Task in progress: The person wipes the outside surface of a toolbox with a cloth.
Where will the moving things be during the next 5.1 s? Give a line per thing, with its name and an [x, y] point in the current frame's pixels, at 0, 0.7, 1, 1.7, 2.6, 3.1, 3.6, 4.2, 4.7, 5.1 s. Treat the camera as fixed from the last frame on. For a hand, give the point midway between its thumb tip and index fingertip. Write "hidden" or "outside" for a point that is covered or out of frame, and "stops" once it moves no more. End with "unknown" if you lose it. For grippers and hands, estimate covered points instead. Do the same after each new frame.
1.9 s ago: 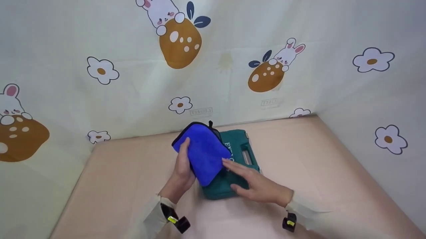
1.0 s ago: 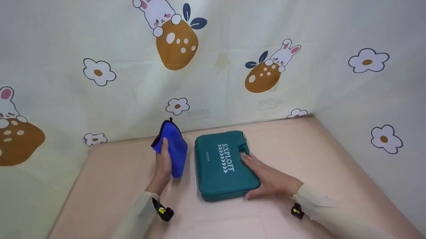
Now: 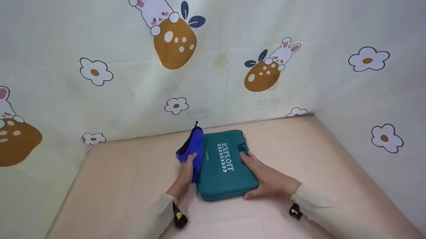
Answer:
blue cloth with black trim: [192, 151] [191, 161] [191, 163] [191, 168] [187, 170] [180, 160] [213, 170] [231, 183] [262, 156] [279, 146]
left hand: [189, 155] [189, 166] [188, 170] [188, 176] [184, 176] [172, 161] [199, 166] [213, 171] [228, 159] [240, 153]

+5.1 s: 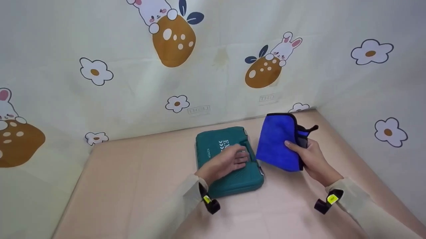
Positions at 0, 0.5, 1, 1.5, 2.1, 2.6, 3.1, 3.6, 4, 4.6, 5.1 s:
blue cloth with black trim: [281, 142] [282, 144] [281, 145] [281, 145] [279, 145] [281, 145] [270, 140] [251, 131] [240, 136] [239, 134] [236, 134]
teal plastic toolbox: [228, 161] [228, 161] [229, 162] [233, 161] [237, 160] [224, 160] [224, 169] [233, 162] stops
left hand: [242, 150] [250, 144] [249, 142] [246, 141] [235, 136] [203, 142] [195, 163] [202, 160] stops
right hand: [284, 140] [284, 142] [285, 144] [285, 143] [281, 143] [283, 142] [271, 139] [255, 134] [239, 142] [237, 139] [232, 139]

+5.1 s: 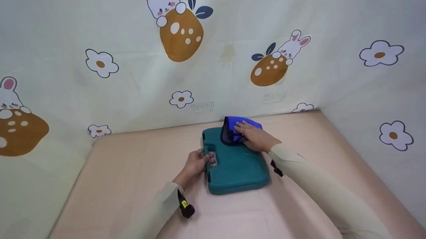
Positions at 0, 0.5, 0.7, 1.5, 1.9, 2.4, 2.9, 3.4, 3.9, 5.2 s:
blue cloth with black trim: [240, 131] [234, 131] [228, 132] [218, 134] [217, 136] [216, 141] [215, 146] [215, 146] [216, 148] [228, 151]
left hand: [205, 154] [207, 154] [206, 154] [205, 155] [205, 157] [202, 156] [202, 162] [208, 175] [212, 177] [211, 177]
right hand: [235, 136] [225, 136] [218, 138] [209, 141] [209, 143] [208, 150] [207, 158] [207, 159] [208, 161] [227, 161]

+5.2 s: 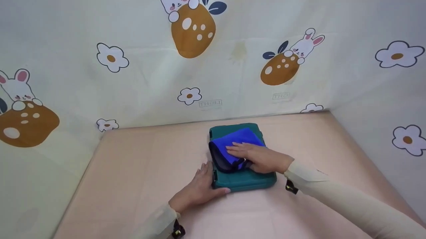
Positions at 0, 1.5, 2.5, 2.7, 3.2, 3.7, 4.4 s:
blue cloth with black trim: [236, 149] [256, 148] [256, 163] [250, 166] [235, 174] [247, 179] [283, 165]
right hand: [234, 160] [252, 157] [247, 174] [240, 178] [230, 186] [253, 190] [281, 171]

